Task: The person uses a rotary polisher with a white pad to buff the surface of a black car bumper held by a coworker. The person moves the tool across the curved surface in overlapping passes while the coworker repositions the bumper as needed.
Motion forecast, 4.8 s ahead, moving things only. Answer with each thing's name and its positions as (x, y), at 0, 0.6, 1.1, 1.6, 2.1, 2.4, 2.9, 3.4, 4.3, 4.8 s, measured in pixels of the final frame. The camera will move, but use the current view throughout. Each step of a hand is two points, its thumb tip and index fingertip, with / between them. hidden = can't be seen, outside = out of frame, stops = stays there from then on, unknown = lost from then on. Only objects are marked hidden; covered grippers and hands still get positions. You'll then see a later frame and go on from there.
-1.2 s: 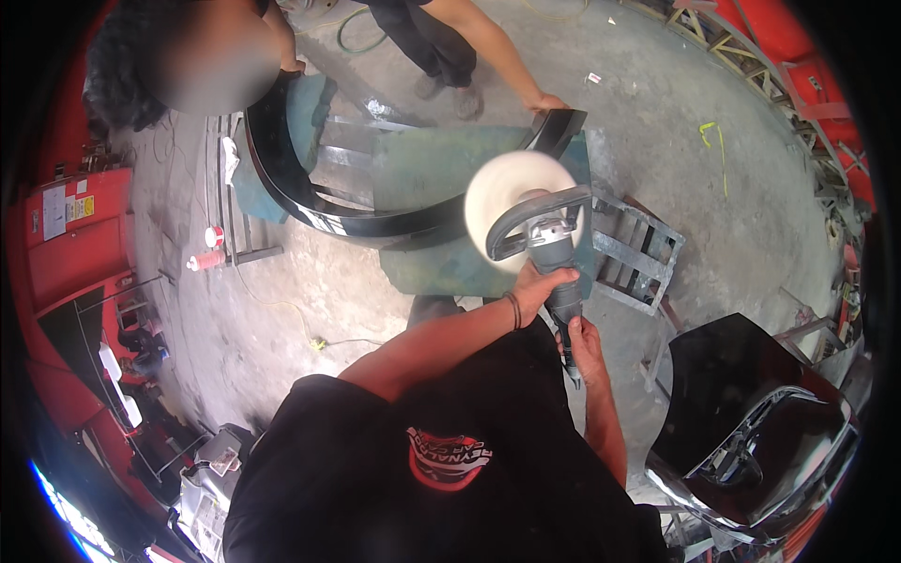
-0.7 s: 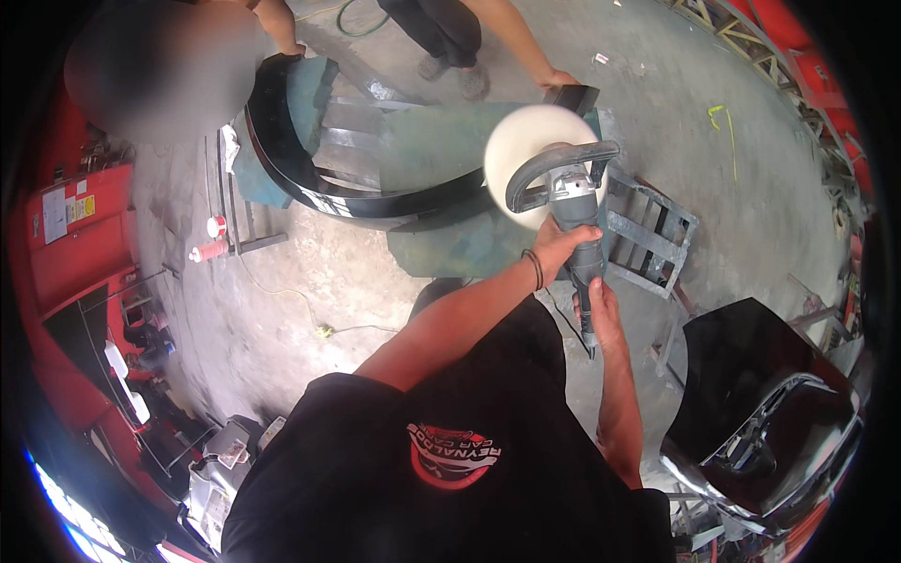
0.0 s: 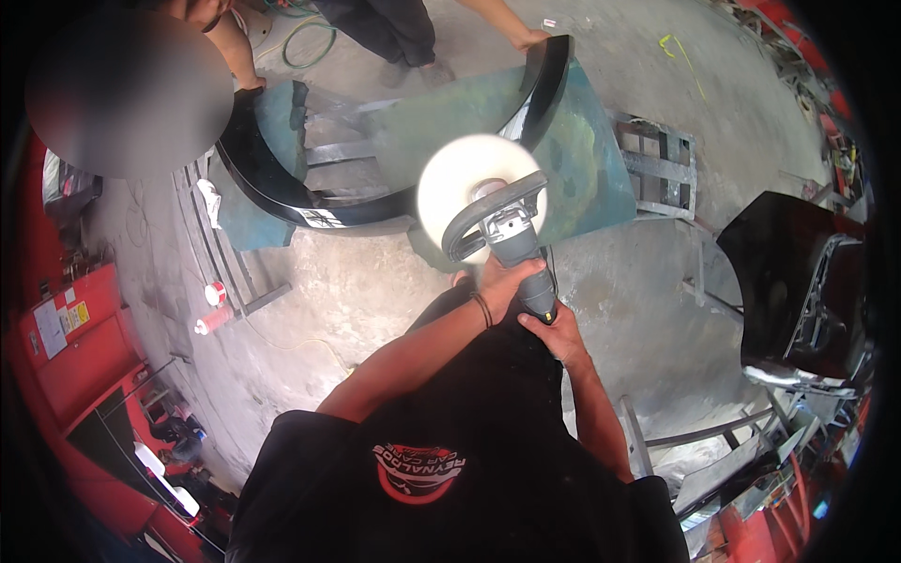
rotary polisher with white pad: (507, 228) (563, 178) (598, 89) (603, 111) (612, 96) (613, 94) (606, 156) (530, 235) (540, 178) (567, 169)
left hand: (541, 262)/(533, 246) (597, 214)/(585, 203) (632, 106)/(616, 108) (641, 127)/(625, 126) (648, 119)/(631, 116) (650, 116)/(634, 113) (637, 186)/(612, 172) (567, 259)/(555, 247) (585, 195)/(574, 192) (614, 187)/(596, 180)
right hand: (524, 316)/(532, 302) (573, 278)/(576, 276) (627, 174)/(636, 187) (639, 197)/(648, 208) (639, 185)/(645, 195) (638, 187)/(643, 194) (616, 253)/(619, 255) (570, 315)/(574, 299) (600, 260)/(601, 242) (615, 254)/(619, 245)

